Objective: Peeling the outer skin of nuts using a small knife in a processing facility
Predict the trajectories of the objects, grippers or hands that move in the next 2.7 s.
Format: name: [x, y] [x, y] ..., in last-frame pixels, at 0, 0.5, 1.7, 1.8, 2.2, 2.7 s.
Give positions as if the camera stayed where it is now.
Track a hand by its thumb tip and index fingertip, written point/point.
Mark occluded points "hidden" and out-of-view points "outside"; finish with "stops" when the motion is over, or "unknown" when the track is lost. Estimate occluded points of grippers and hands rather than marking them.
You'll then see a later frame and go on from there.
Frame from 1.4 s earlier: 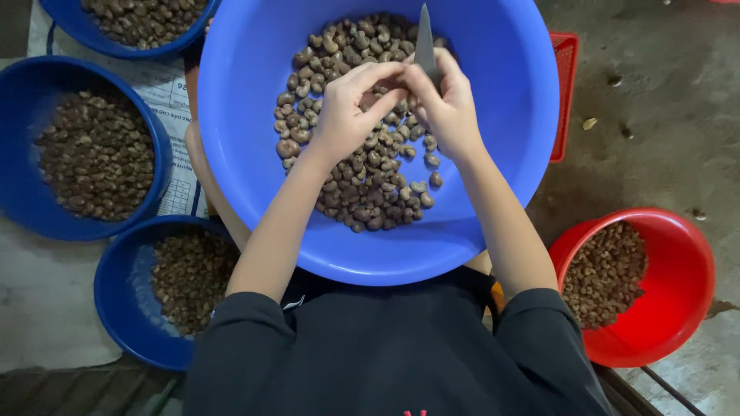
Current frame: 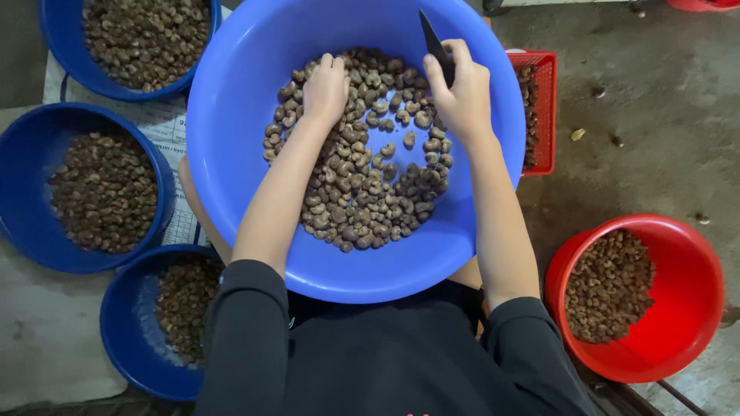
small dark-bladed knife: [437, 50] [409, 60] [383, 104] [383, 104] [385, 89] [390, 98]
brown cashew nut: hidden [378, 87] [338, 96] [338, 95] [366, 114] [368, 111]
left hand: [347, 78]/[341, 70] [385, 98]/[384, 83] [341, 106]/[337, 89] [338, 103]/[335, 88] [361, 120]/[368, 106] [363, 121]/[372, 111]
right hand: [429, 58]/[436, 51] [388, 84]/[391, 80] [385, 115]/[385, 112] [387, 115]/[385, 112] [374, 108]/[369, 102] [376, 111]/[370, 102]

